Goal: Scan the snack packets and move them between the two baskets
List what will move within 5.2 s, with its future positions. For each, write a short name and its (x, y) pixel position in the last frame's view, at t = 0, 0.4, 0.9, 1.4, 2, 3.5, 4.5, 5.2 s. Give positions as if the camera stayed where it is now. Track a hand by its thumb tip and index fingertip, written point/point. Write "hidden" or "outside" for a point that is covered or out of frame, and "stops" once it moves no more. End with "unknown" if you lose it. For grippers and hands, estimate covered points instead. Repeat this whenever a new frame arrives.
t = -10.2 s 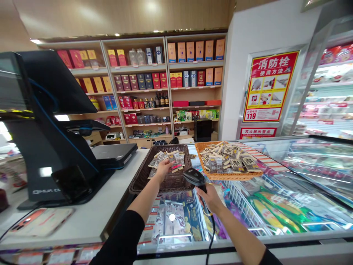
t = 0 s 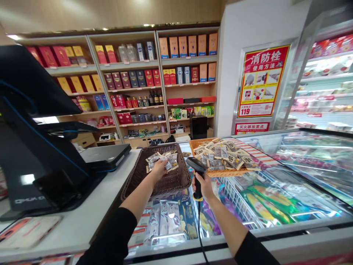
black handheld barcode scanner: (198, 171) (197, 171) (194, 173) (201, 169) (233, 162) hidden (197, 173) (230, 160)
clear snack packet with tan edges: (169, 162) (172, 159) (173, 159) (172, 158) (214, 146) hidden hidden hidden
clear snack packet with tan edges: hidden hidden hidden hidden (165, 166) (164, 169) (182, 158) (204, 147)
left hand: (171, 158)/(169, 159) (176, 168)/(173, 163) (176, 167)/(174, 161) (171, 161)/(173, 157) (209, 150)/(215, 143) (165, 170)/(161, 167) (180, 162)/(175, 161) (194, 150)/(197, 151)
right hand: (195, 173)/(194, 174) (194, 174)/(192, 175) (192, 177)/(190, 178) (201, 171)/(197, 173) (231, 162)/(228, 163) unknown

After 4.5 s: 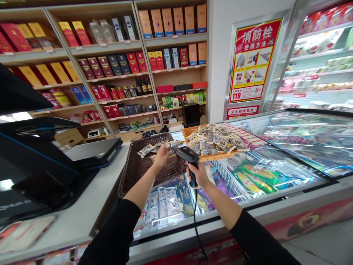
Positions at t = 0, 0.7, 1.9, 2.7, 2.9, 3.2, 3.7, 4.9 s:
black handheld barcode scanner: (190, 160) (221, 144) (190, 158) (190, 159) (188, 160) (187, 161) (184, 163) (225, 144)
clear snack packet with tan edges: (174, 146) (195, 134) hidden hidden hidden hidden hidden hidden
clear snack packet with tan edges: hidden hidden (159, 158) (159, 149) (157, 144) (161, 145) (160, 144) (205, 130)
left hand: (173, 150)/(167, 151) (186, 138)/(189, 138) (164, 160)/(161, 157) (154, 145)/(156, 147) (158, 144)/(158, 146) (161, 146)/(161, 145) (161, 145)/(160, 144) (198, 132)/(204, 127)
right hand: (188, 164)/(186, 165) (218, 146)/(216, 146) (187, 160)/(187, 162) (186, 162)/(185, 163) (186, 166)/(184, 167) (184, 167)/(185, 169) (182, 169)/(185, 172) (223, 145)/(220, 146)

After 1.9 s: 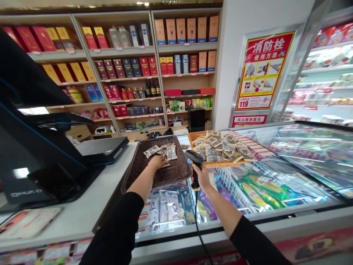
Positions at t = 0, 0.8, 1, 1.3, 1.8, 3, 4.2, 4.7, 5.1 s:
black handheld barcode scanner: (195, 163) (195, 164) (194, 165) (192, 165) (190, 168) (232, 152) (197, 162) (194, 163) (190, 168)
clear snack packet with tan edges: (164, 160) (164, 151) (163, 146) (167, 147) (166, 147) (211, 136) hidden hidden hidden
left hand: (168, 162)/(165, 159) (160, 147)/(161, 149) (164, 146)/(164, 148) (167, 148)/(167, 148) (167, 147)/(166, 146) (204, 138)/(211, 133) unknown
right hand: (192, 164)/(192, 166) (192, 167)/(190, 168) (191, 170)/(189, 172) (189, 172)/(190, 173) (187, 173)/(189, 176) (230, 153)/(227, 154) (195, 162)/(194, 164) (192, 167)/(191, 168) (188, 175)/(190, 175)

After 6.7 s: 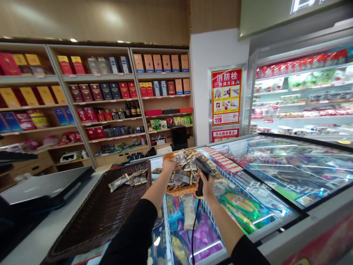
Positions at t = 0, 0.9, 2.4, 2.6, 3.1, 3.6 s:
black handheld barcode scanner: (203, 172) (173, 187) (172, 194) (170, 195) (160, 201) (159, 201)
clear snack packet with tan edges: hidden hidden (138, 183) (135, 176) (140, 178) (138, 178)
left hand: (179, 162)/(176, 162) (138, 187)/(138, 176) (133, 190)/(133, 189) (135, 181)/(136, 183) (140, 184)/(137, 190) (139, 184)/(137, 188)
right hand: (201, 173)/(200, 173) (170, 187)/(170, 189) (169, 196)/(170, 200) (166, 198)/(167, 203) (156, 210)/(159, 213) (156, 211)/(159, 214)

